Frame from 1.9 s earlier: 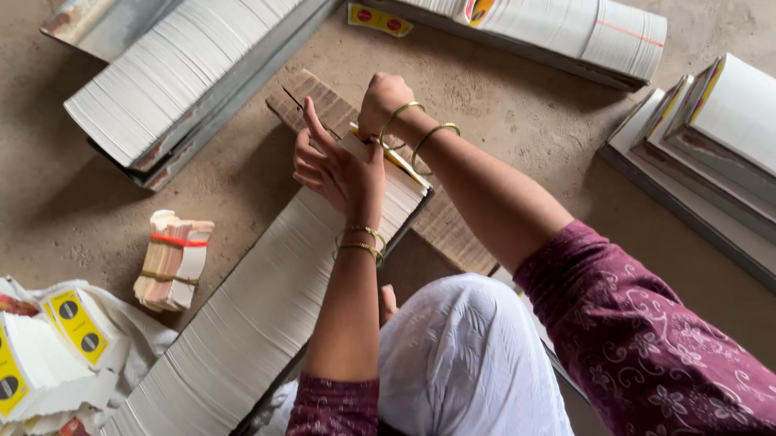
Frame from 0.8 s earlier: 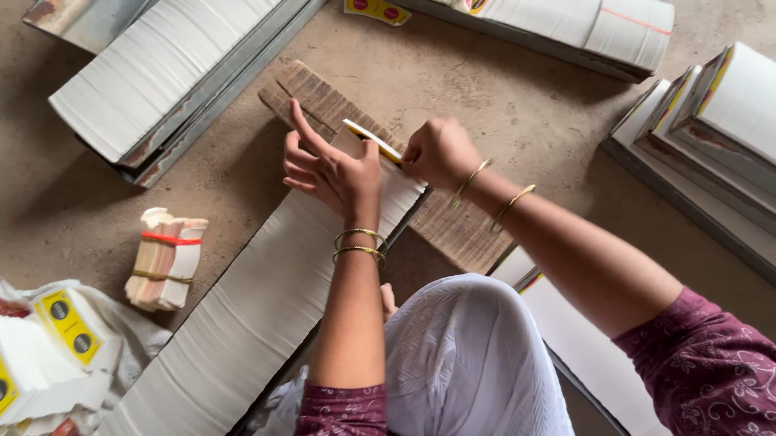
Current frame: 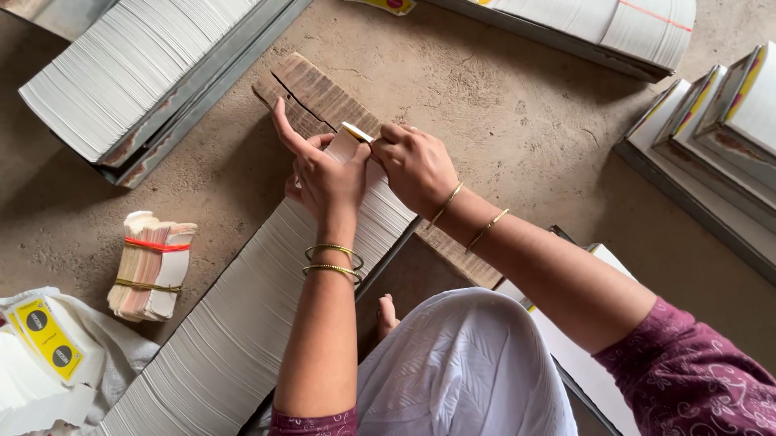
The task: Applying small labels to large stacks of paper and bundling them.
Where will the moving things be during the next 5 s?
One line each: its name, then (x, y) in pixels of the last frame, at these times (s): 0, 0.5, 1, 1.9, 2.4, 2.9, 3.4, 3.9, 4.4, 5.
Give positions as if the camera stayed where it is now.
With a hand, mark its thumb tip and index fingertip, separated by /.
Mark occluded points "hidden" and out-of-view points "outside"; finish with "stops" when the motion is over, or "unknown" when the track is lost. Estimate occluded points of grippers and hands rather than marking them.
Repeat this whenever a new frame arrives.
long metal tray of white paper blanks: (230, 339) (230, 339) (230, 339) (230, 339) (230, 339) (230, 339) (230, 339) (254, 319) (247, 317) (269, 328)
wooden block: (382, 167) (382, 167) (382, 167) (382, 167) (382, 167) (382, 167) (382, 167) (414, 184) (459, 112) (462, 121)
thin sheaf of yellow-printed paper blanks: (369, 139) (363, 145) (361, 153) (379, 151) (389, 166) (381, 168) (380, 158) (392, 153) (391, 163) (386, 187)
left hand: (367, 145)/(278, 101) (366, 140)/(275, 102) (376, 135)/(299, 112) (370, 147)/(335, 129) (350, 133)/(352, 125) (361, 141)/(363, 147) (365, 183)/(327, 121) (317, 136)/(302, 162) (322, 145)/(318, 191) (192, 428)/(186, 423)
right hand: (381, 156)/(379, 154) (377, 141)/(377, 143) (371, 147)/(360, 132) (409, 168)/(415, 165) (445, 162)/(443, 169) (410, 177)/(417, 177) (432, 190)/(427, 162) (420, 244)/(445, 150) (456, 180)/(503, 110) (427, 197)/(430, 174)

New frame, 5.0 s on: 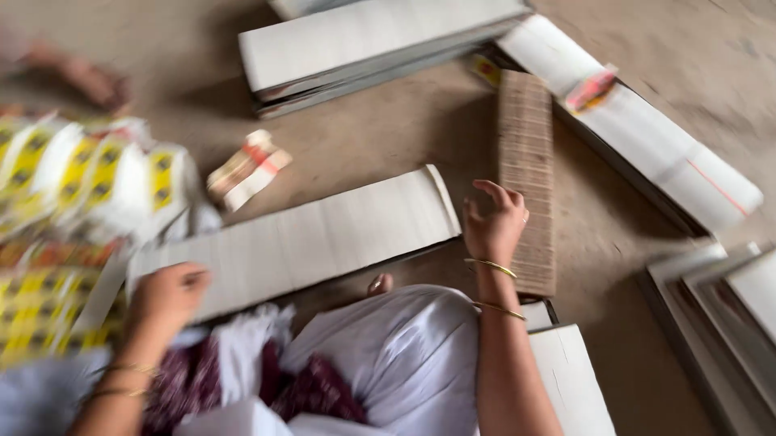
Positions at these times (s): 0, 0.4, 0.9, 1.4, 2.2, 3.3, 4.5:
rubber-banded paper bundle: (249, 171) (249, 171) (271, 165) (262, 177) (191, 340) (202, 239) (408, 173)
left hand: (215, 271)/(211, 269) (235, 310)/(224, 291) (281, 176)/(262, 151) (243, 186)/(263, 193) (219, 365)/(193, 328) (218, 245)/(191, 210) (415, 190)/(416, 165)
right hand: (469, 200)/(479, 183) (431, 243)/(430, 232) (472, 332)/(475, 323) (448, 303)/(450, 284) (293, 342)/(304, 326) (454, 178)/(459, 185) (452, 212)/(445, 191)

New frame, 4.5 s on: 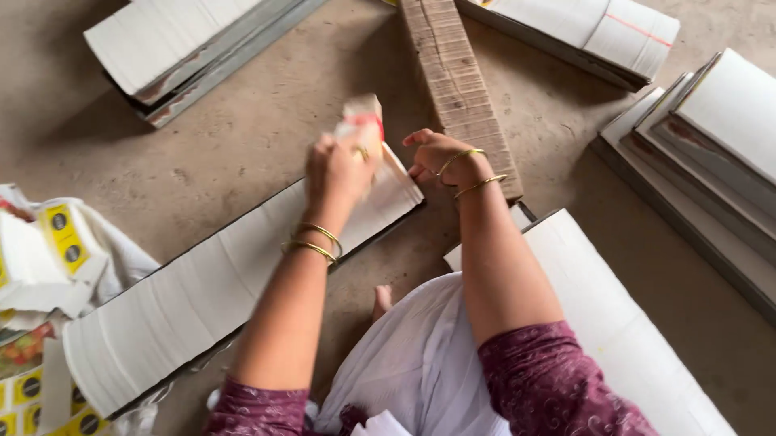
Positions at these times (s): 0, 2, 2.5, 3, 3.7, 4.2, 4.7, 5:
long metal tray of white paper blanks: (236, 279) (236, 279) (236, 279) (236, 279) (236, 279) (236, 279) (236, 279) (362, 148)
rubber-banded paper bundle: (361, 139) hidden (409, 135) (427, 183) (317, 83) hidden hidden hidden
left hand: (377, 155)/(367, 127) (395, 94)/(390, 94) (415, 178)/(396, 132) (422, 194)/(428, 155) (412, 158)/(415, 134) (376, 189)/(377, 155) (353, 173)/(380, 137) (288, 172)/(315, 151)
right hand: (424, 163)/(407, 143) (450, 66)/(443, 74) (538, 83)/(545, 69) (536, 87)/(548, 61) (432, 112)/(420, 108) (358, 132)/(377, 144) (388, 101)/(411, 115) (406, 141)/(411, 147)

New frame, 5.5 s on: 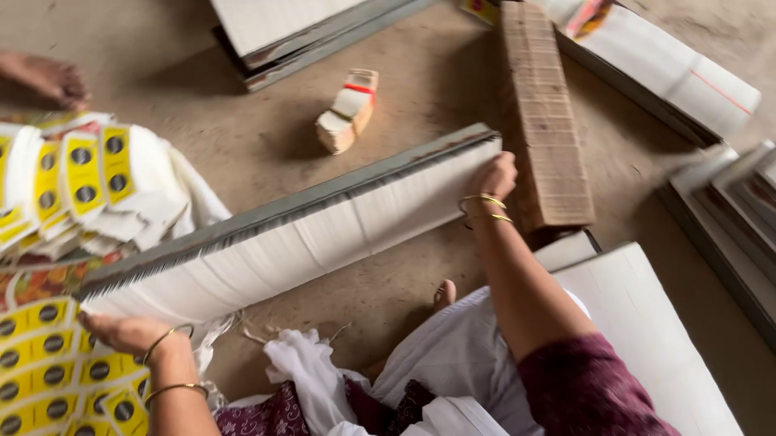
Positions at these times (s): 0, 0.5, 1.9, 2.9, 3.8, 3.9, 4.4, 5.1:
long metal tray of white paper blanks: (297, 230) (285, 238) (321, 280) stops
left hand: (85, 319)/(79, 311) (97, 298)/(105, 311) (446, 157)/(447, 160) (440, 172)/(444, 174) (440, 171)/(445, 179) (440, 171)/(444, 180) (453, 171)/(450, 177) (371, 136)/(355, 90)
right hand: (508, 151)/(493, 157) (481, 150)/(469, 163) (469, 183)/(475, 184) (456, 197)/(463, 204) (448, 201)/(455, 207) (450, 202)/(457, 208) (457, 196)/(458, 197) (435, 189)/(455, 191)

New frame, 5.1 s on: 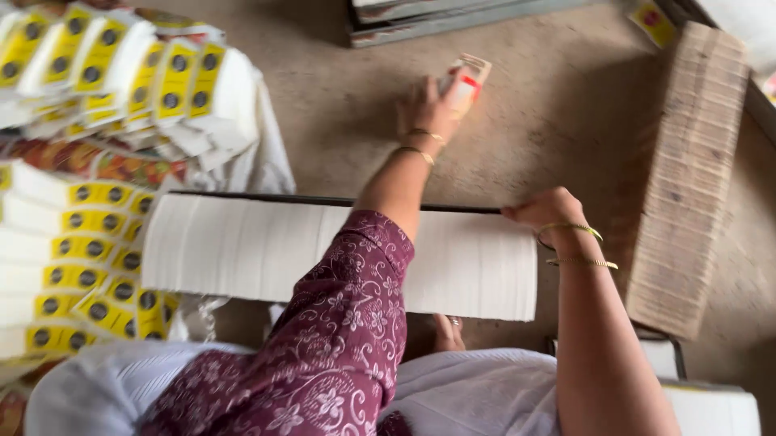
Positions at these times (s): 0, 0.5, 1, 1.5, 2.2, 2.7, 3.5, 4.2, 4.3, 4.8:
rubber-banded paper bundle: (455, 91) (95, 241) (162, 217) (90, 216) (174, 197) (255, 227) (354, 284) (455, 283) (474, 251) (530, 278)
left hand: (459, 123)/(460, 66) (134, 258)/(78, 217) (179, 213)/(143, 173) (120, 230)/(91, 199) (202, 223)/(174, 186) (275, 238)/(257, 203) (367, 294)/(369, 259) (456, 297)/(465, 260) (474, 278)/(471, 244) (512, 288)/(536, 258)
right hand: (502, 209)/(524, 220) (510, 215)/(527, 214) (530, 231)/(566, 211) (516, 251)/(544, 247) (519, 260)/(548, 270) (510, 262)/(537, 265) (503, 261)/(540, 263) (564, 276)/(565, 225) (584, 259)/(588, 216) (673, 245)/(679, 195)

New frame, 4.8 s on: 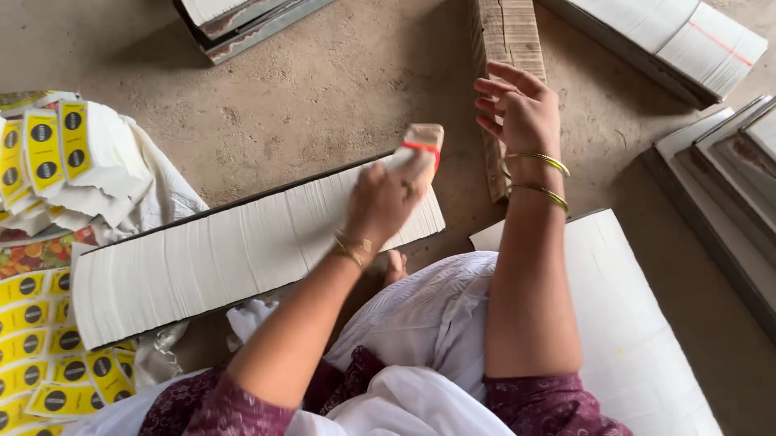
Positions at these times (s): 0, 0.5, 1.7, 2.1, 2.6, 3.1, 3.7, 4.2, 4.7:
long metal tray of white paper blanks: (257, 248) (257, 248) (257, 248) (257, 248) (257, 248) (278, 230) (251, 228) (258, 222) (277, 250)
rubber-banded paper bundle: (410, 167) (412, 100) (365, 104) stops
left hand: (417, 196)/(423, 163) (422, 122)/(410, 113) (393, 135)/(395, 141) (397, 139)/(398, 142) (348, 172)/(347, 149) (127, 247)/(124, 272) (46, 306)/(50, 298) (49, 297)/(55, 283) (86, 285)/(82, 303)
right hand: (503, 104)/(492, 67) (507, 98)/(502, 67) (415, 162)/(418, 166) (416, 162)/(421, 165) (426, 155)/(427, 167) (458, 137)/(476, 155) (488, 144)/(469, 146) (495, 150)/(479, 148) (487, 153)/(474, 165)

